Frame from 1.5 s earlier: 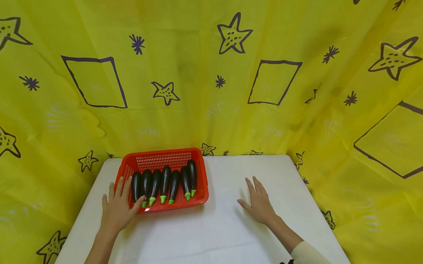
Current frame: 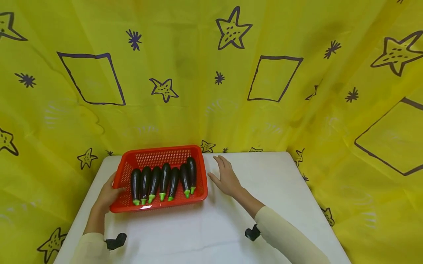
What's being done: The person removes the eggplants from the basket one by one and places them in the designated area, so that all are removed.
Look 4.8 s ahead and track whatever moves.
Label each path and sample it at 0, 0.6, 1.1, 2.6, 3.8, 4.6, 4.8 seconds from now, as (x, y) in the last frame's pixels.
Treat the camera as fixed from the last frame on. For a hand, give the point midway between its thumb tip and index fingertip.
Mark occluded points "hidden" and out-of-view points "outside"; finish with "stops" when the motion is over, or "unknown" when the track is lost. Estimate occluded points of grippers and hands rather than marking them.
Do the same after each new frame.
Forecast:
dark purple eggplant with green stem: (192, 174) (192, 174) (192, 174) (194, 183) (192, 182) (193, 178) (194, 175)
right hand: (214, 165) (198, 161) (193, 162) (188, 169) (187, 175) (193, 166) (195, 162)

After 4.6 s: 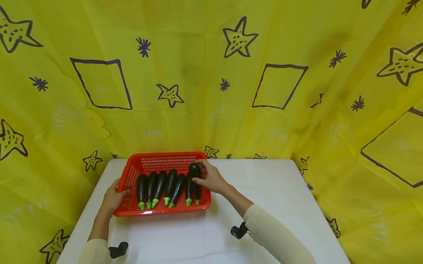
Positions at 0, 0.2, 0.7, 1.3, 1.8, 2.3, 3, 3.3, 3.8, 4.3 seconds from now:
dark purple eggplant with green stem: (197, 183) (198, 179) (208, 171) (223, 173) (227, 179) stops
right hand: (196, 171) (199, 167) (214, 157) (227, 159) (231, 167) (232, 170) (232, 171) (231, 169) (221, 163) (200, 166)

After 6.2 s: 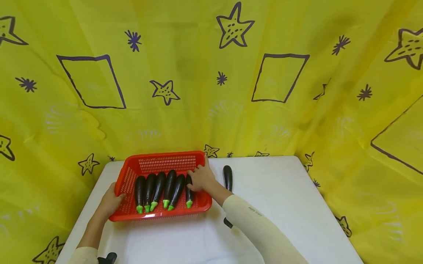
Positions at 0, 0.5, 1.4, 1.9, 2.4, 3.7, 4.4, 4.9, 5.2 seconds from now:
dark purple eggplant with green stem: (190, 191) (190, 191) (189, 188) (188, 188) (188, 190) (193, 174) (211, 174) (227, 178) (234, 178)
right hand: (190, 179) (190, 180) (187, 177) (186, 178) (185, 180) (197, 162) (216, 161) (234, 166) (241, 168)

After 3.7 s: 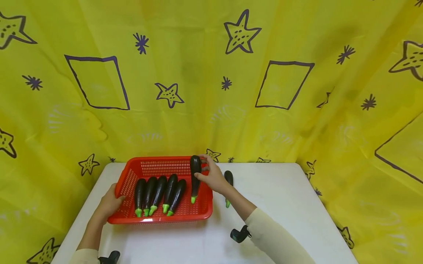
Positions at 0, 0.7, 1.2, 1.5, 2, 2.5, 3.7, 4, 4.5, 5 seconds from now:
dark purple eggplant with green stem: (196, 177) (213, 179) (229, 183) (236, 184) (239, 185) (237, 185) stops
right hand: (199, 165) (218, 165) (236, 170) (243, 173) (245, 175) (244, 176) (236, 169) (219, 170) (202, 170) (186, 173)

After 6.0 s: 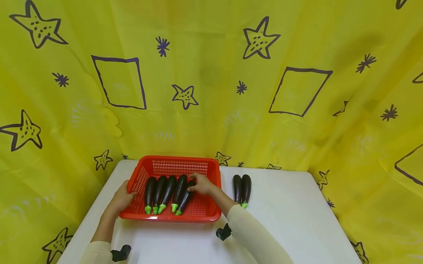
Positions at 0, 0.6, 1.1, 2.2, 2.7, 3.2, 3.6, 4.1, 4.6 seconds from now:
dark purple eggplant with green stem: (186, 197) (185, 196) (183, 197) (189, 187) (199, 186) (222, 185) (241, 188) (252, 191) (257, 192)
right hand: (191, 184) (191, 186) (191, 186) (198, 173) (211, 169) (232, 170) (250, 174) (260, 178) (266, 181)

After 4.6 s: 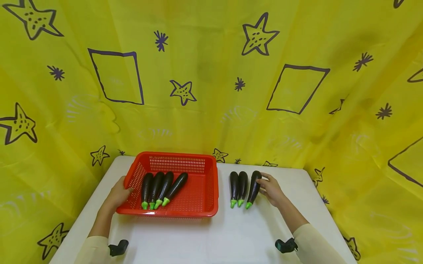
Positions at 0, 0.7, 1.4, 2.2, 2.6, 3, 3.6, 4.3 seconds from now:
right hand: (262, 178) (260, 177) (259, 178) (259, 172) (242, 167) (227, 164) (207, 162) (189, 169)

